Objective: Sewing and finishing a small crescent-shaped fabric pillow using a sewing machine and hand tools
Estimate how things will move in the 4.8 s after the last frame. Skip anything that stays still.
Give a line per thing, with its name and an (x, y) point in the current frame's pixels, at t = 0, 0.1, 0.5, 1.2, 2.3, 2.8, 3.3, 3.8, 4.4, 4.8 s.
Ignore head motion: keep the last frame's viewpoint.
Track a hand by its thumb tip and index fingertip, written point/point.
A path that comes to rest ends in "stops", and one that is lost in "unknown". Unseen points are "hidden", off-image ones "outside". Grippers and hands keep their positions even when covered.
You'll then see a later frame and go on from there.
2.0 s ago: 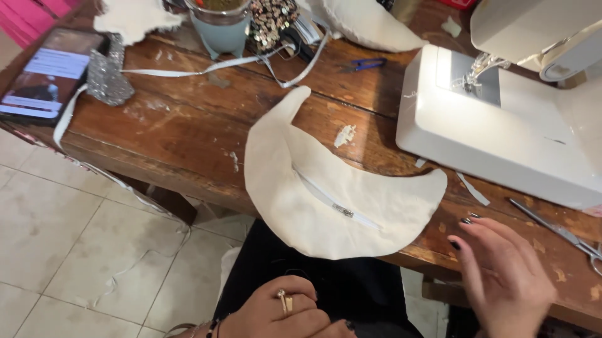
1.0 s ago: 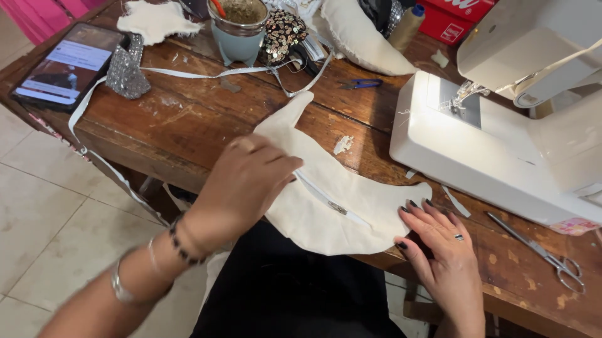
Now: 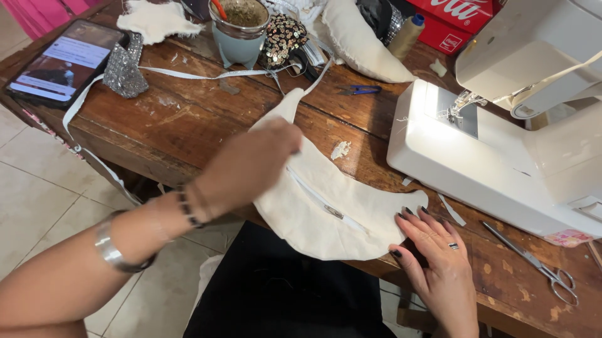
cream crescent fabric cover with zipper: (315, 195) (316, 195) (316, 198) (317, 197) (314, 196) (313, 195) (310, 196) (309, 194) (322, 194) (331, 196)
left hand: (274, 146)/(292, 156) (236, 123)/(254, 119) (247, 132)/(257, 120) (263, 104)/(268, 100) (262, 113)/(267, 119) (49, 81)/(74, 45) (243, 184)/(246, 169) (273, 216)/(266, 183) (322, 234)/(313, 217) (329, 228)/(328, 223)
right hand: (394, 249)/(398, 221) (395, 250)/(399, 224) (397, 250)/(399, 224) (398, 249)/(400, 223) (399, 248)/(400, 221) (394, 247)/(397, 222) (391, 249)/(394, 225) (388, 248)/(393, 223) (392, 245)/(399, 224) (381, 277)/(391, 240)

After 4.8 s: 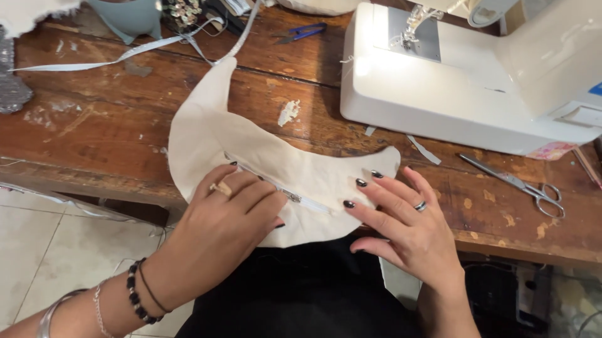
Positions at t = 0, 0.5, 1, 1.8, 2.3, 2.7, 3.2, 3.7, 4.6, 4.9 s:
cream crescent fabric cover with zipper: (268, 180) (272, 177) (267, 170) (264, 168) (275, 135) (272, 137) (274, 138) (271, 136) (276, 133) (276, 134)
left hand: (278, 213)/(275, 208) (341, 258)/(326, 211) (341, 239)/(332, 204) (318, 214)/(324, 205) (249, 199)/(252, 194) (270, 216)/(277, 207) (268, 208)/(281, 200) (268, 206)/(283, 198) (275, 203)/(289, 193) (285, 198)/(289, 196)
right hand: (352, 245)/(354, 206) (347, 236)/(354, 210) (348, 227)/(349, 207) (348, 245)/(353, 206) (329, 221)/(314, 208) (315, 190)/(299, 192) (303, 188)/(303, 193) (291, 186)/(293, 190) (323, 178)/(301, 182) (321, 179)/(299, 180)

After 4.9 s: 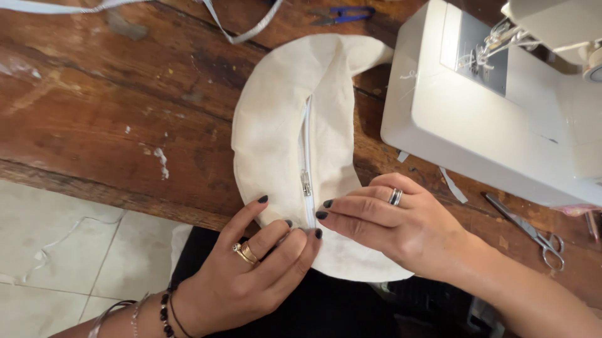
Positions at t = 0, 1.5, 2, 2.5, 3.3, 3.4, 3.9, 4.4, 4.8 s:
cream crescent fabric cover with zipper: (304, 157) hidden (306, 165) (302, 164) (273, 165) (273, 162) (311, 166) (316, 166) (311, 165)
left hand: (308, 246)/(312, 240) (40, 88)/(13, 29) outside outside outside outside outside outside outside

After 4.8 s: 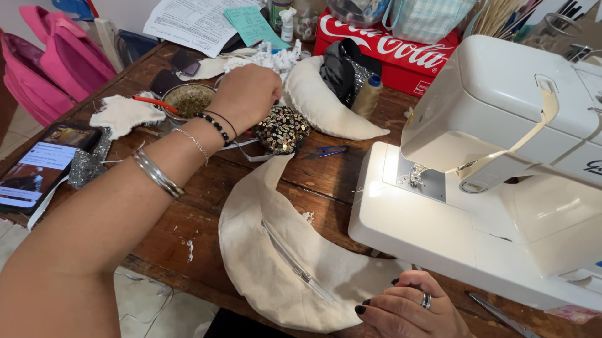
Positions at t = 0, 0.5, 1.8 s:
cream crescent fabric cover with zipper: (288, 258) (288, 260) (391, 272)
left hand: (268, 93)/(277, 101) (263, 104)/(271, 112) (352, 242)/(339, 232)
right hand: (371, 319)/(367, 305) (369, 316)/(364, 307) (415, 333)/(375, 323)

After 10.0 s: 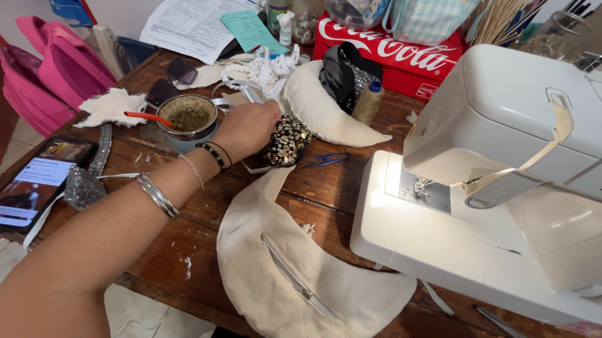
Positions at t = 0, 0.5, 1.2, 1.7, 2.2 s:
black and gold sequined pincushion: (287, 141) (301, 162) stops
thin metal sewing pin: hidden (336, 181) (456, 303) hidden hidden
left hand: (274, 119)/(270, 122) (325, 166)/(328, 165) (434, 303)/(436, 296) (412, 214)/(395, 206) (406, 205)/(390, 208)

